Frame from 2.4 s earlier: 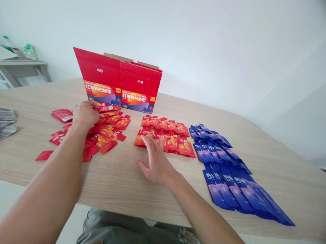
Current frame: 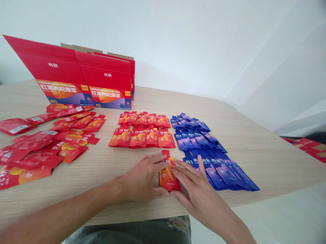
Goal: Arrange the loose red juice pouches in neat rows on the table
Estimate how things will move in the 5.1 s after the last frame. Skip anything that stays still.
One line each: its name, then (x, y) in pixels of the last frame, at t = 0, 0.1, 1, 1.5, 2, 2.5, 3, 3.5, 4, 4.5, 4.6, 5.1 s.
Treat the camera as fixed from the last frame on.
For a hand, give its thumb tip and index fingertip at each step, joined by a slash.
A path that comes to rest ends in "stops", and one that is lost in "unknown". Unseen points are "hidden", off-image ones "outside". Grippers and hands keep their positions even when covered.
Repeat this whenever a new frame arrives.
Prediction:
red juice pouch: hidden hidden hidden hidden hidden hidden (117, 136) (144, 183) (150, 180) (155, 171) stops
left hand: (167, 197)/(172, 166) (169, 195)/(173, 166) (170, 190)/(175, 165) (136, 156)/(141, 144) (73, 115)/(67, 110) (79, 113)/(74, 110) (106, 132)/(107, 133) (138, 178)/(145, 171) (145, 201)/(154, 181) (151, 187)/(159, 170) (151, 185)/(159, 169) (152, 184)/(159, 168)
right hand: (172, 188)/(167, 172) (173, 186)/(168, 172) (177, 185)/(173, 172) (149, 204)/(138, 194) (148, 201)/(138, 192) (152, 193)/(142, 190) (148, 187)/(148, 173) (143, 196)/(149, 179) (173, 186)/(172, 177) (169, 183)/(171, 171) stops

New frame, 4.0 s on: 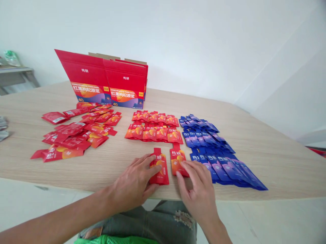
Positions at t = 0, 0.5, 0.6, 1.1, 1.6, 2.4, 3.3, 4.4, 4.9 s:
red juice pouch: (159, 168) (164, 161) stops
red juice pouch: hidden hidden hidden hidden hidden (105, 129) (140, 157) (149, 159) (150, 159)
left hand: (154, 184)/(163, 169) (160, 174)/(167, 161) (160, 173)/(167, 160) (161, 172)/(168, 159) (126, 134)/(131, 127) (96, 130)/(103, 123) (142, 155)/(134, 154) (150, 174)/(156, 161) (152, 173)/(158, 160)
right hand: (180, 172)/(179, 165) (176, 171)/(178, 162) (177, 171)/(178, 162) (177, 170)/(179, 162) (164, 175)/(169, 161) (165, 173)/(169, 162) (175, 169)/(175, 160) (166, 172)/(168, 161) (166, 172)/(168, 162)

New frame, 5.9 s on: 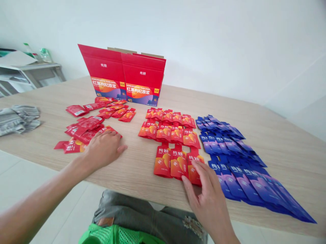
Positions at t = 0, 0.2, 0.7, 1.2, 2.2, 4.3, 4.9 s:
red juice pouch: (110, 132) (109, 132) (117, 136) (143, 154) (148, 158) stops
red juice pouch: hidden hidden (90, 137) (90, 137) (90, 137) hidden (120, 146)
left hand: (124, 145)/(117, 143) (128, 146)/(123, 142) (133, 154)/(133, 149) (144, 178)/(155, 166) (148, 172)/(157, 164) (106, 130)/(107, 134) (121, 128)/(116, 134)

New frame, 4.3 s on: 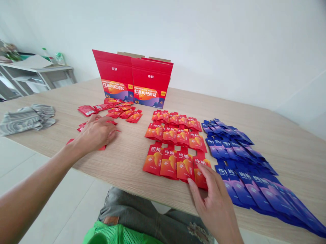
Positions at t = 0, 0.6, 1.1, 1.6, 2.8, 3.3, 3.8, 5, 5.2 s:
red juice pouch: hidden (127, 145) (130, 158) (132, 158) (139, 156) stops
red juice pouch: hidden hidden (104, 123) (104, 123) (104, 123) (104, 123) (104, 123) (104, 105) (113, 105)
left hand: (115, 130)/(115, 133) (129, 128)/(124, 133) (133, 158)/(141, 140) (127, 174)/(142, 145) (135, 169)/(147, 145) (137, 168)/(148, 145) (138, 170)/(147, 145) (104, 110)/(107, 104) (112, 106)/(112, 105)

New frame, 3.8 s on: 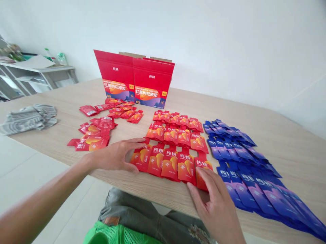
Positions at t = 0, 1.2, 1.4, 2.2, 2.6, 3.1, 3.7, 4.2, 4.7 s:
red juice pouch: (104, 123) (104, 106) (114, 106) (178, 178) (184, 199) (196, 210) (203, 169) (196, 169) (197, 170)
left hand: (139, 171)/(148, 145) (105, 110)/(108, 104) (113, 107)/(113, 105) (175, 165)/(168, 177) (191, 180)/(174, 193) (200, 184)/(184, 196) (192, 186)/(183, 191) (189, 186)/(184, 192) (185, 186)/(181, 191)
right hand: (189, 185)/(196, 169) (193, 183)/(200, 168) (195, 184)/(199, 170) (190, 186)/(183, 200) (185, 240)/(189, 188) (195, 234)/(195, 185) (204, 183)/(202, 145) (197, 183)/(193, 149) (191, 190)/(186, 164)

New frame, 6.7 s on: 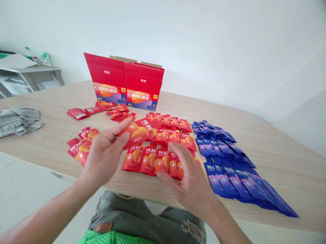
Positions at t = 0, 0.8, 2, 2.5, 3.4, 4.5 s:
red juice pouch: (137, 131) (182, 171) (174, 163) (175, 164) (171, 164) (171, 164)
red juice pouch: (83, 153) (88, 152) (88, 152) (88, 152) (87, 151) (84, 145)
left hand: (133, 131)/(132, 121) (175, 185)/(179, 169) (164, 173)/(172, 172) (166, 176)/(174, 172) (93, 156)/(88, 136) (93, 144)/(72, 126)
right hand: (160, 170)/(167, 145) (180, 187)/(188, 151) (172, 179)/(174, 148) (174, 187)/(174, 155) (176, 177)/(181, 147) (161, 180)/(162, 148)

